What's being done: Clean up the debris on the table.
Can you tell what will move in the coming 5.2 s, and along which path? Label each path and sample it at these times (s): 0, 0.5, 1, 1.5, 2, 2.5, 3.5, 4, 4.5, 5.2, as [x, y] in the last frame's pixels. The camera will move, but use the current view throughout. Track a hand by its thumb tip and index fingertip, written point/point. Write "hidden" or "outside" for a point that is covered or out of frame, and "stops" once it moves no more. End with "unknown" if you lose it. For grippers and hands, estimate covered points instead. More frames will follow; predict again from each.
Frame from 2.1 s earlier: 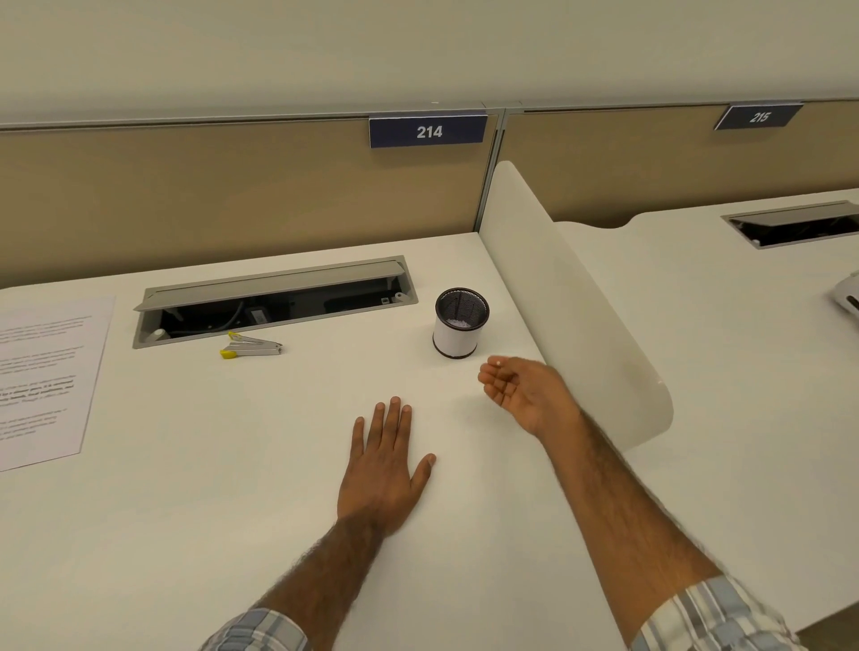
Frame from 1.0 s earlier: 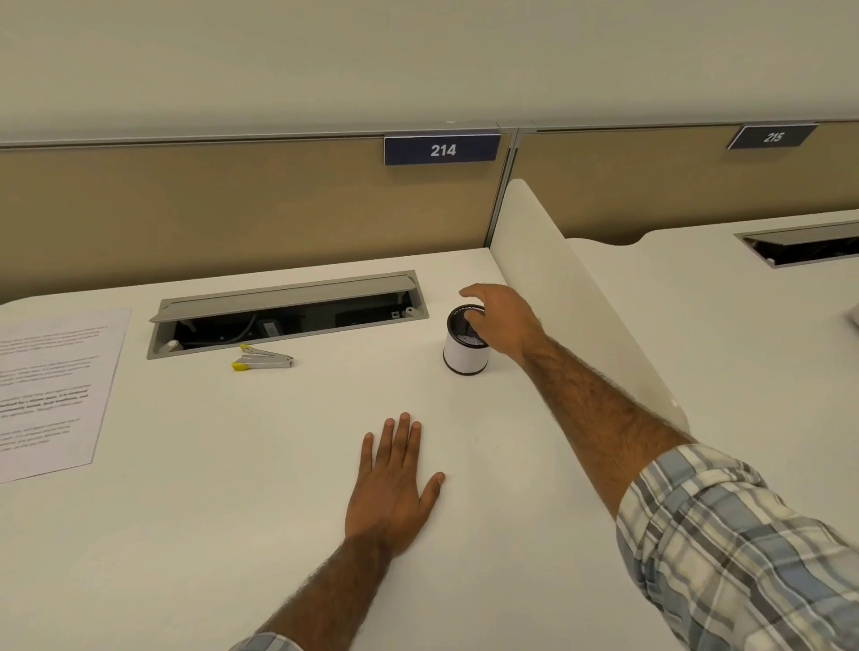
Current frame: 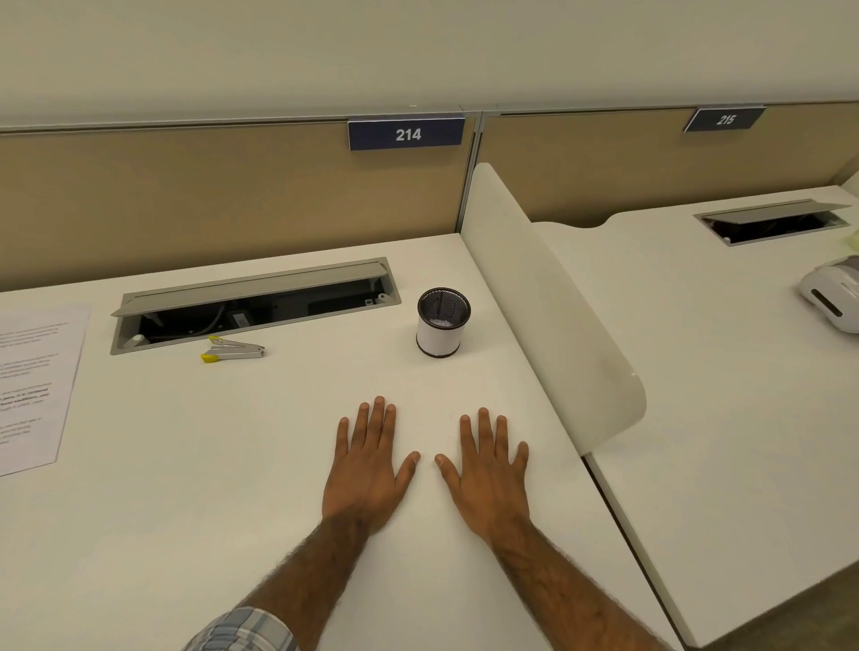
tiny white paper scrap: hidden hidden hidden hidden [452, 417] hidden hidden hidden [463, 388] hidden
right hand: [443, 456]/[471, 419] [472, 426]/[464, 414] [470, 422]/[468, 427] [463, 411]/[465, 413] [483, 421]/[472, 407] [439, 444]/[455, 410] [443, 440]/[454, 402] [431, 438]/[444, 407] [472, 404]/[460, 395] [446, 445]/[452, 415]

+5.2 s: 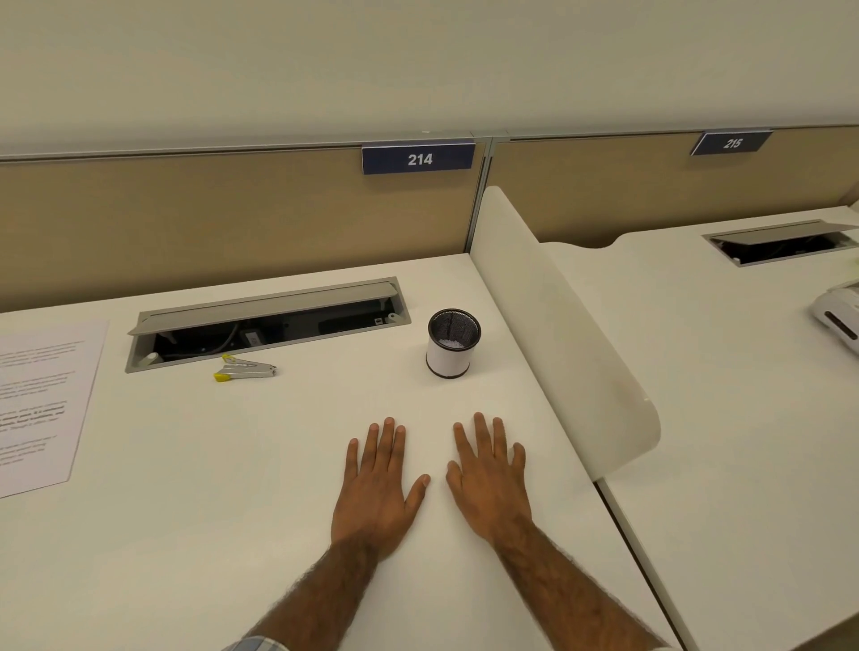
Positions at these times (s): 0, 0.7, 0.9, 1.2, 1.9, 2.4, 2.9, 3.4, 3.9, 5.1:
right hand: [456, 469]/[461, 437] [465, 484]/[473, 442] [456, 493]/[471, 452] [459, 477]/[468, 439] [484, 421]/[473, 417] [479, 323]/[472, 329] [480, 330]/[467, 310] [469, 476]/[485, 442] [463, 467]/[476, 447] [473, 323]/[472, 325]

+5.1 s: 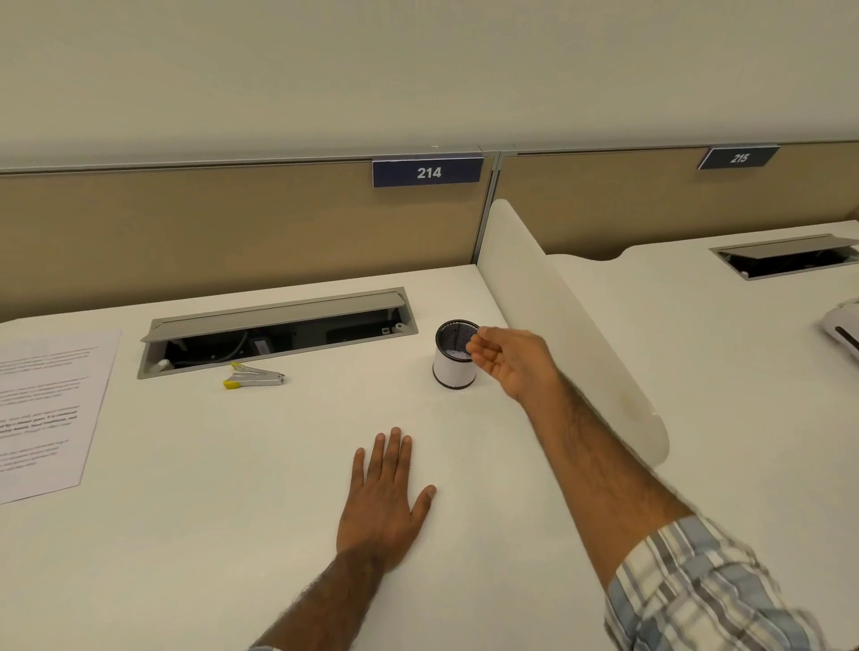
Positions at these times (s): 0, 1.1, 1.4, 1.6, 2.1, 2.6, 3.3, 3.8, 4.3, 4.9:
right hand: [481, 334]/[480, 337] [483, 400]/[488, 376] [474, 466]/[480, 423] [464, 493]/[467, 445] [455, 504]/[482, 461] [452, 516]/[459, 466] [462, 503]/[482, 458] [449, 499]/[469, 455] [470, 465]/[472, 436] [486, 374]/[476, 373]

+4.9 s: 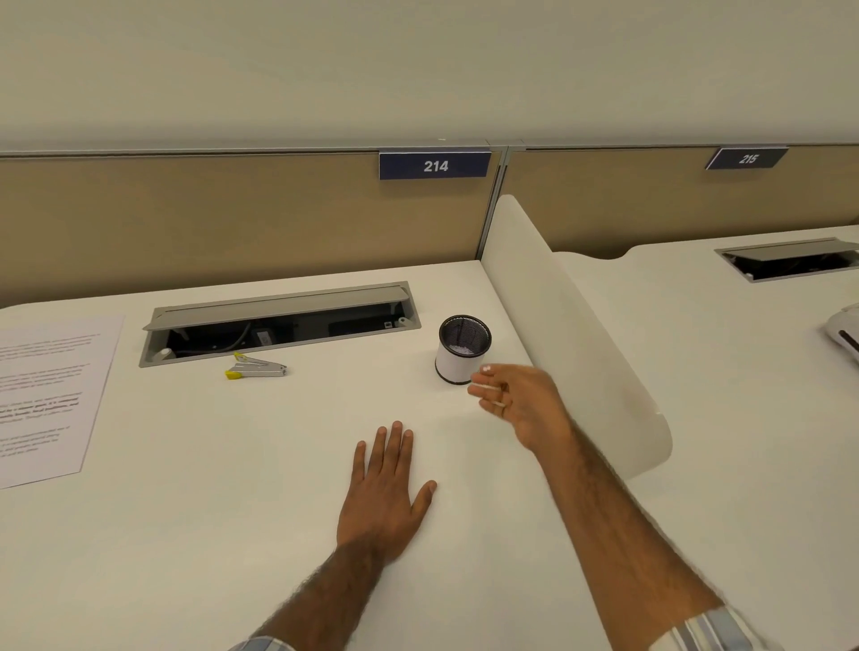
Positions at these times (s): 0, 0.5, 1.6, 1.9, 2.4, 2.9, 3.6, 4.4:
right hand: [490, 370]/[480, 369] [482, 324]/[483, 325] [490, 385]/[480, 375] [463, 473]/[472, 432] [459, 444]/[472, 410] [477, 444]/[505, 415] [467, 417]/[468, 394] [483, 335]/[491, 340]

